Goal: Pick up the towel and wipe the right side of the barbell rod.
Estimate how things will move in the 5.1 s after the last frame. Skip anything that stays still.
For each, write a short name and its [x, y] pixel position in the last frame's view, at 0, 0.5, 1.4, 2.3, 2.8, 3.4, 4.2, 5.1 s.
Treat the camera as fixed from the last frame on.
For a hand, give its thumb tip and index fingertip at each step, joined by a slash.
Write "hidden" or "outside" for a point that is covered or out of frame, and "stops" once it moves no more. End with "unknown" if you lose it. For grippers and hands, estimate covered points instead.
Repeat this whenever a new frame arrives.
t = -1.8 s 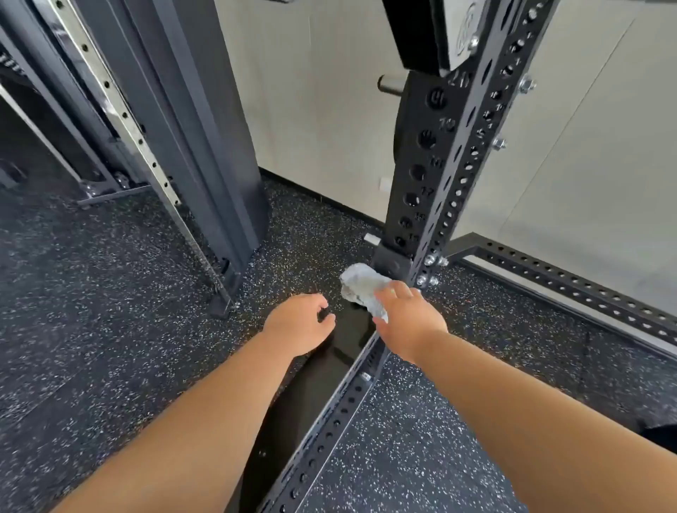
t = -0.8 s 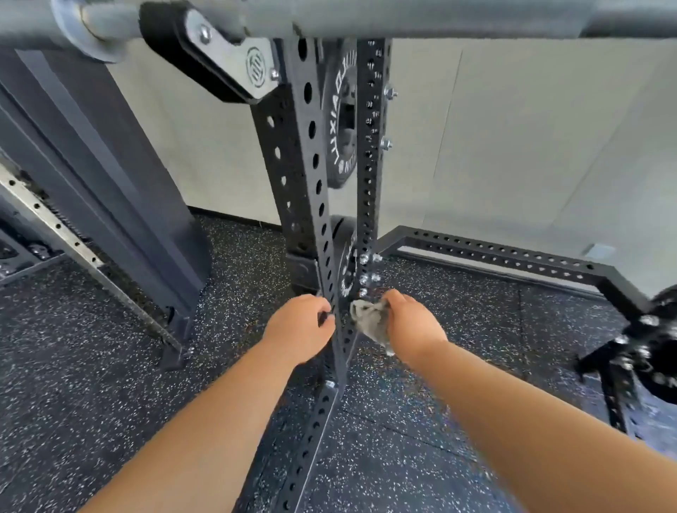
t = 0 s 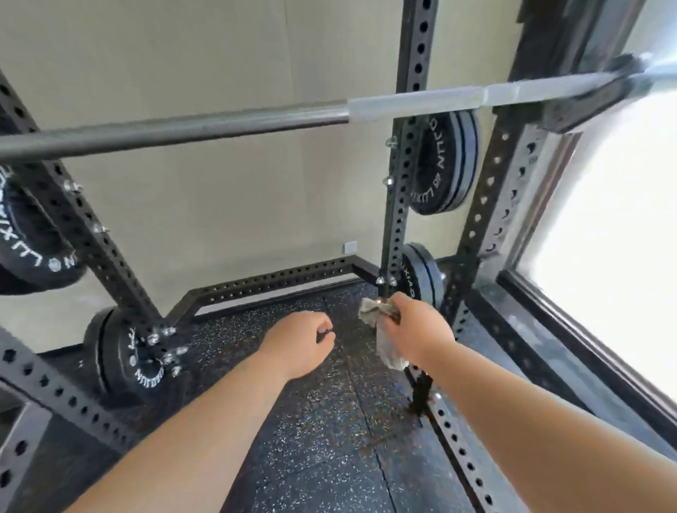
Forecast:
small gray towel: [383, 331] [520, 322] [615, 243] outside [669, 54] [621, 61] [658, 93] [631, 51]
left hand: [334, 330]/[331, 328] [462, 310]/[457, 306] [566, 217]/[561, 217] outside/[675, 50] [621, 51]/[599, 71] [615, 49]/[592, 65] [644, 51]/[657, 31] [602, 71]/[623, 59]
right hand: [383, 312]/[391, 316] [523, 302]/[531, 312] [637, 220]/[639, 229] outside outside/[657, 55] [648, 38]/[633, 65] outside/[657, 62] [661, 17]/[626, 54]

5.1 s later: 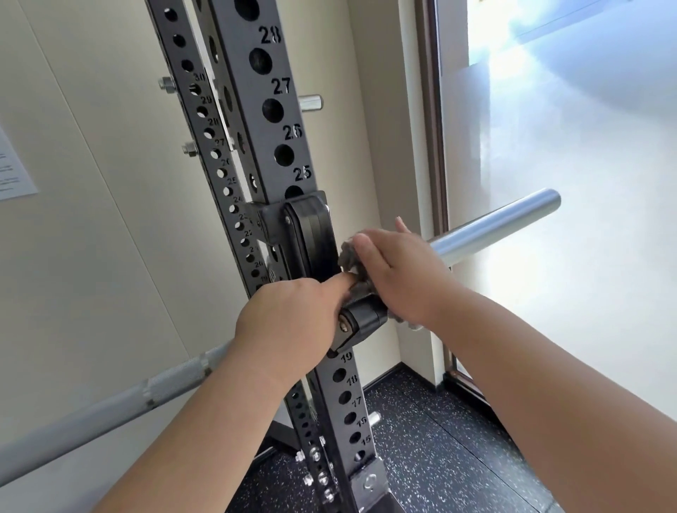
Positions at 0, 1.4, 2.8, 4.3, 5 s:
small gray towel: [354, 262] [421, 253] [419, 265] [489, 220] [501, 214]
left hand: [333, 290]/[351, 271] [415, 308]/[390, 245] [408, 288]/[393, 248] [406, 285]/[394, 239] [402, 284]/[383, 237]
right hand: [362, 231]/[355, 261] [435, 225]/[411, 235] [423, 261]/[422, 243] [501, 204]/[504, 192] [509, 199]/[510, 192]

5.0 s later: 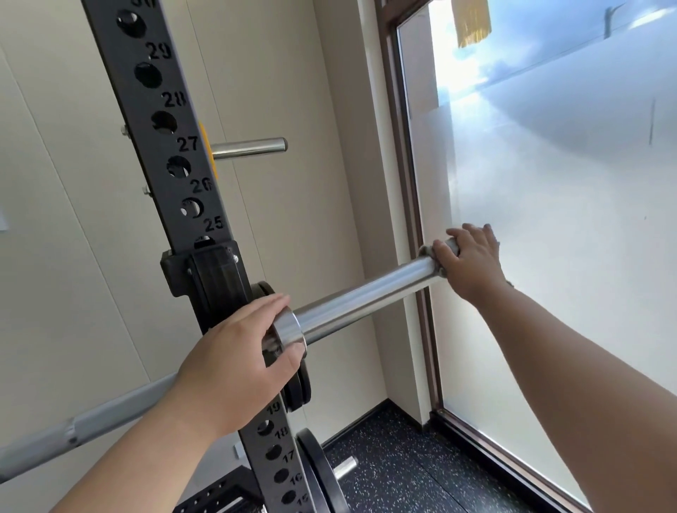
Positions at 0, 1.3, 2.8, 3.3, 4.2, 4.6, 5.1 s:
small gray towel: [436, 257] [402, 279] [393, 287] [360, 301] [400, 279] [334, 311] [313, 322]
left hand: [299, 338]/[290, 287] [296, 341]/[289, 288] [293, 340]/[294, 296] [293, 341]/[298, 300] [290, 342]/[296, 307] [290, 338]/[292, 304] [293, 341]/[290, 302]
right hand: [439, 243]/[447, 234] [403, 269]/[402, 263] [394, 272]/[390, 270] [360, 293]/[358, 283] [407, 259]/[410, 273] [342, 302]/[337, 292] [323, 306]/[320, 303]

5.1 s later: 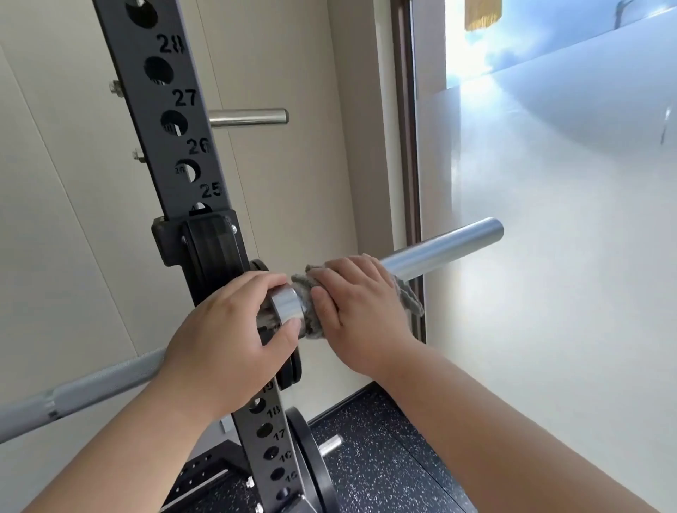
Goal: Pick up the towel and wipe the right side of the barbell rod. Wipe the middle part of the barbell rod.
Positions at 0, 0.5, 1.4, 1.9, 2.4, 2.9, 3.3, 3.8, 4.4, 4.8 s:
small gray towel: [313, 301] [318, 299] [270, 306] [268, 289] [241, 309] [223, 324] [202, 327] [143, 377] [65, 412] [152, 374]
left hand: [294, 318]/[291, 279] [291, 319]/[294, 287] [274, 356]/[252, 310] [188, 364]/[166, 323] [86, 363]/[66, 393] [3, 437]/[9, 373] outside outside outside outside
right hand: [325, 285]/[321, 281] [328, 283]/[315, 275] [259, 277]/[273, 295] [268, 263]/[287, 298] [240, 280]/[259, 308] [104, 346]/[161, 385] [187, 349]/[214, 345] [117, 365]/[189, 350] [62, 412]/[98, 369] [184, 380]/[167, 365]

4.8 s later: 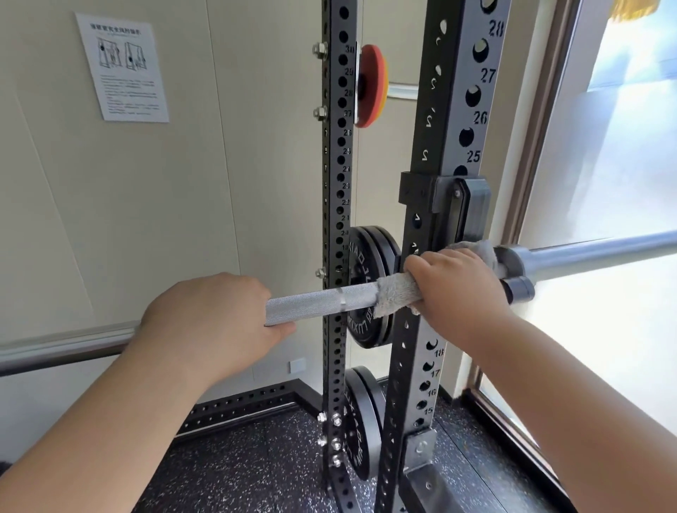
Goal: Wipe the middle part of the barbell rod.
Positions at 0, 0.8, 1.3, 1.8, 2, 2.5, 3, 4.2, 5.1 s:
small gray towel: [402, 292] [342, 309] [312, 314] [335, 315] [292, 314] [278, 317] [253, 319] [115, 345] outside
left hand: [296, 316]/[249, 321] [242, 304]/[192, 317] [249, 317]/[172, 333] [233, 321]/[168, 330] [200, 329]/[142, 334] [127, 338]/[52, 351] [119, 343]/[44, 353] outside outside
right hand: [423, 303]/[422, 287] [367, 323]/[371, 299] [330, 316]/[340, 298] [322, 312]/[370, 304] [265, 343]/[326, 310] [239, 343]/[303, 316] [227, 338]/[275, 335] [79, 368]/[155, 361] outside

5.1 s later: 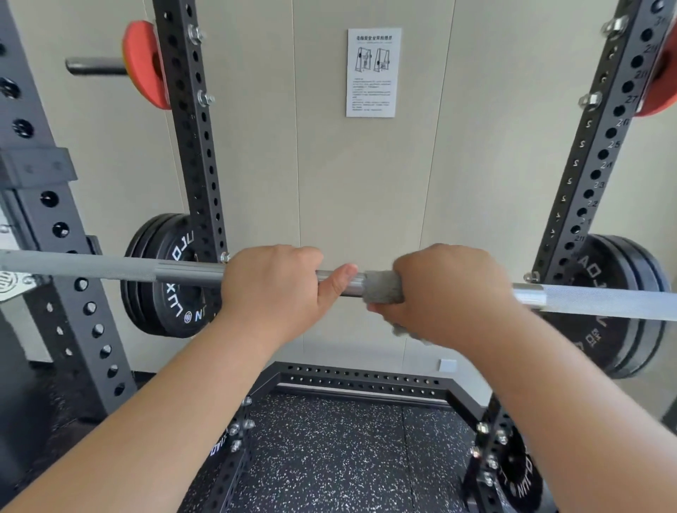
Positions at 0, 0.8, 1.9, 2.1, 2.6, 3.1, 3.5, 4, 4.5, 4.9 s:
small gray towel: [384, 290] [292, 280] [285, 280] [283, 282] [177, 274] [116, 268] [105, 270] [58, 266] [10, 264] hidden
left hand: [351, 264]/[296, 284] [270, 249]/[235, 284] [251, 242]/[240, 277] [250, 246]/[242, 277] [121, 223]/[104, 256] [66, 229]/[55, 269] [53, 243]/[46, 268] outside outside outside
right hand: [369, 297]/[411, 298] [314, 298]/[324, 286] [274, 286]/[309, 273] [275, 284]/[308, 275] [230, 300]/[206, 281] [170, 300]/[146, 280] [104, 264]/[124, 262] [68, 278]/[84, 263] [63, 280]/[30, 267] [2, 257]/outside

